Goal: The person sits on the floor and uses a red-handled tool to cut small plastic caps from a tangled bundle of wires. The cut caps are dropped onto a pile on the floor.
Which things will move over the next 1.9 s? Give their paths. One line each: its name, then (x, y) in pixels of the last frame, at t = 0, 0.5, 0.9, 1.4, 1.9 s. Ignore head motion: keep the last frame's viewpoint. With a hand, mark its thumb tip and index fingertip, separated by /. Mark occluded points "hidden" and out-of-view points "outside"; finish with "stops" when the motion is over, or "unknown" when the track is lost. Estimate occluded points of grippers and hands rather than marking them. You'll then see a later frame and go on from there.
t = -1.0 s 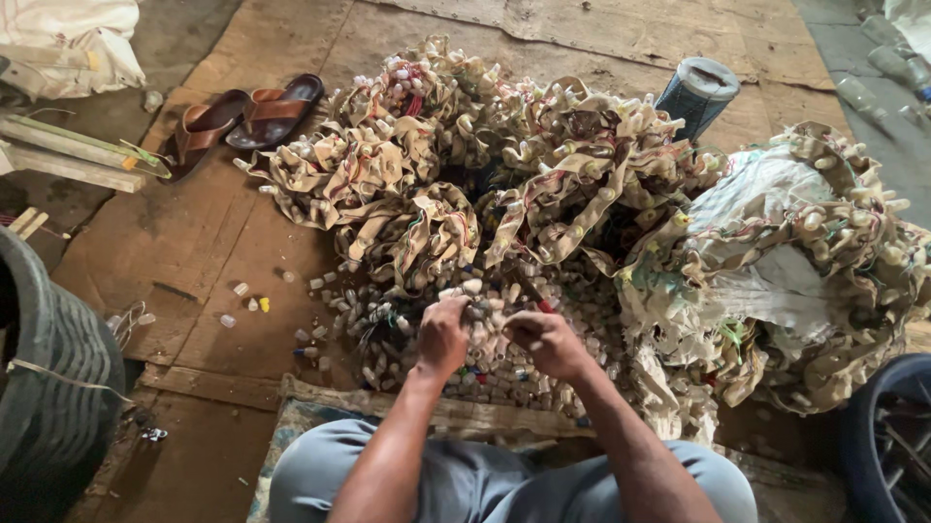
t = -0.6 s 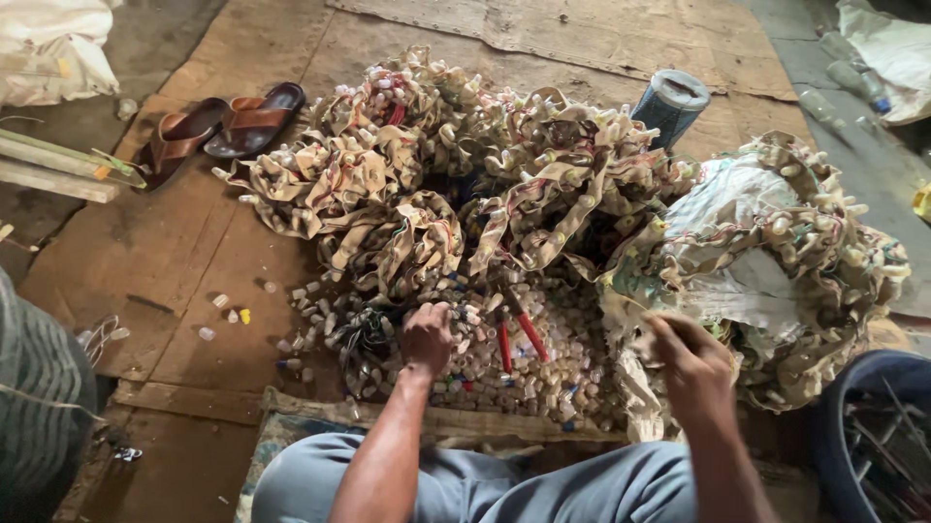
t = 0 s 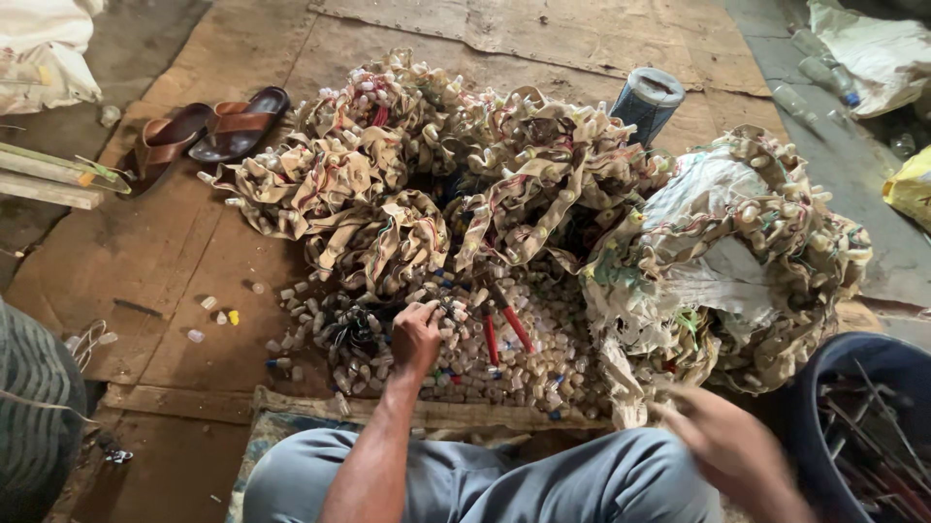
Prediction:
red-handled cutters: (500, 308) (506, 293) (510, 325) (497, 313) (488, 313)
tangled dark wire bundle with plastic caps: (444, 315) (446, 305) (423, 319) (420, 326) (394, 322)
left hand: (439, 309)/(437, 301) (438, 306)/(435, 302) (392, 286)/(400, 283) (395, 288)/(394, 281) (447, 306)/(450, 305)
right hand: (667, 417)/(672, 394) (509, 314)/(511, 322) (518, 333)/(519, 336) (497, 324)/(497, 332) (490, 339)/(490, 343)

